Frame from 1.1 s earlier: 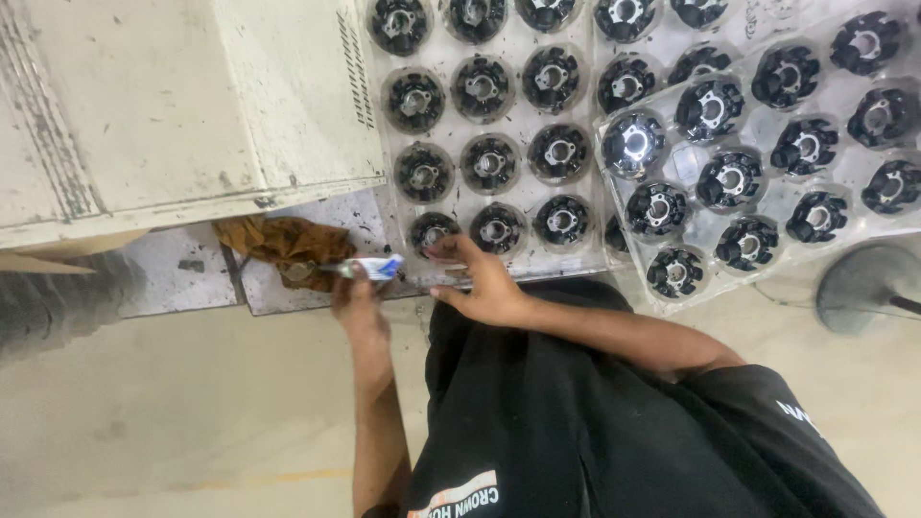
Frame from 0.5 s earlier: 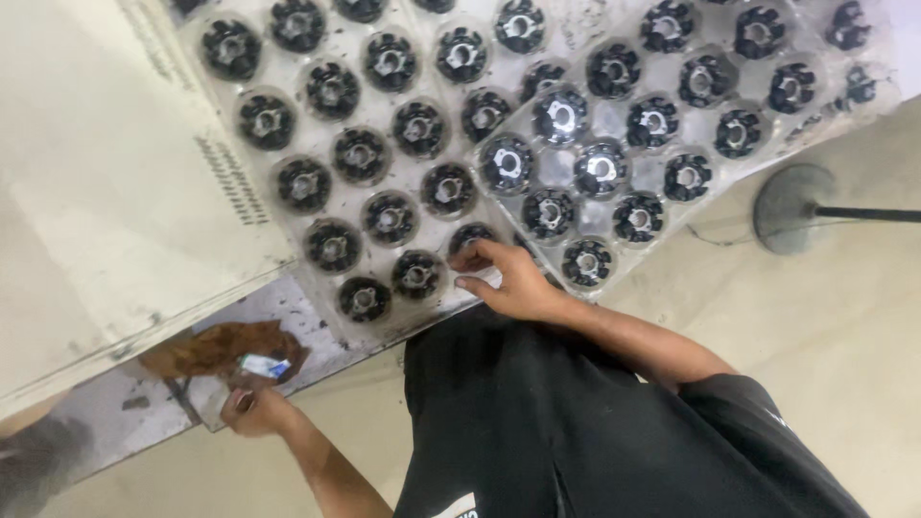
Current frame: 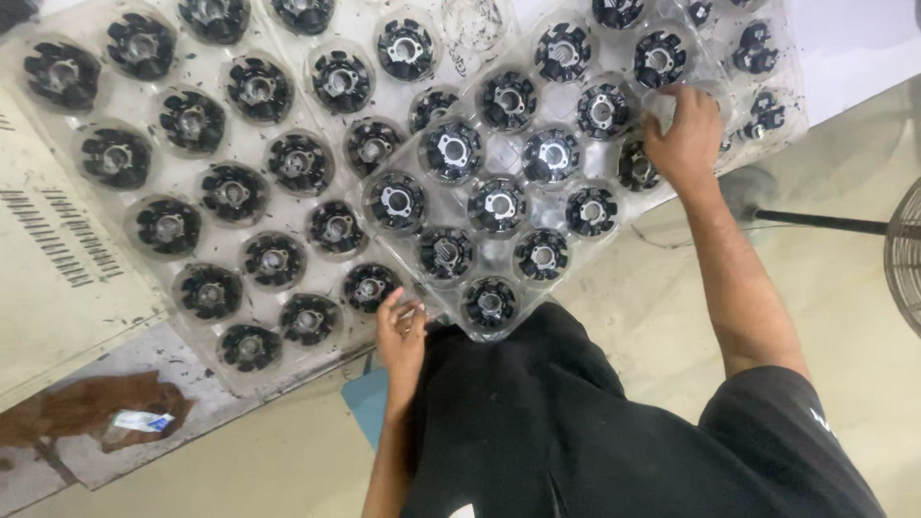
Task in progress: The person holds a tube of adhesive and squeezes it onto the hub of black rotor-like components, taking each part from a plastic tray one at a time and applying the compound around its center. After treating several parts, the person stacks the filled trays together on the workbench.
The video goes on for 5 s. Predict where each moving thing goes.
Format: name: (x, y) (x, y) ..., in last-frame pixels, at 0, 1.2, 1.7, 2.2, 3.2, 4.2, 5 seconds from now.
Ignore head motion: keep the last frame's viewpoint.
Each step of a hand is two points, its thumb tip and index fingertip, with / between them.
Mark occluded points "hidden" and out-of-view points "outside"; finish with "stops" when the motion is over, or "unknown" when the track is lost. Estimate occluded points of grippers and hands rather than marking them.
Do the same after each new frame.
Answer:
clear tray full of black rotors: (547, 155) (419, 173) (246, 204) (232, 199) stops
clear tray partly filled with rotors: (386, 101) (386, 101) (386, 101) (386, 101) (386, 101) (446, 106) (483, 86)
clear tray of small black parts: (748, 79) (748, 79) (748, 79) (748, 79) outside (630, 5) (630, 5)
left hand: (419, 309)/(400, 291) (347, 373)/(320, 375) (317, 371)/(293, 382) (345, 358)/(312, 357) (445, 309)/(420, 317) (487, 276)/(473, 273) (489, 272)/(462, 276)

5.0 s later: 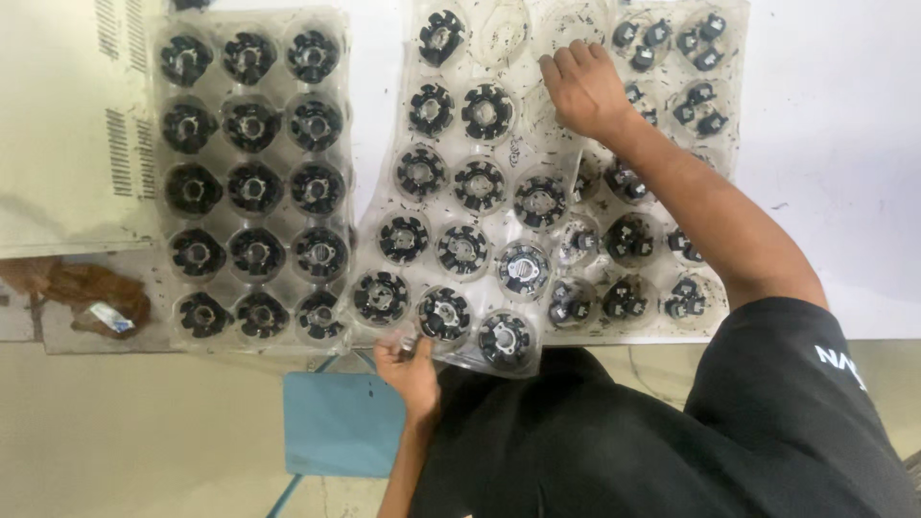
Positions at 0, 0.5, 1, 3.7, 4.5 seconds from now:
clear tray full of black rotors: (253, 189) (253, 189) (253, 189) (258, 181) (281, 232)
clear tray partly filled with rotors: (479, 187) (603, 176) (633, 172) (538, 171) (538, 171)
clear tray full of black rotors: hidden hidden hidden (234, 182) (260, 234)
left hand: (428, 340)/(403, 332) (529, 327)/(513, 315) (601, 343)/(606, 340) (282, 337)/(255, 339) (253, 375)/(238, 356)
right hand: (561, 86)/(556, 69) (728, 86)/(734, 69) (724, 65)/(753, 35) (230, 10)/(239, 3) (312, 80)/(321, 71)

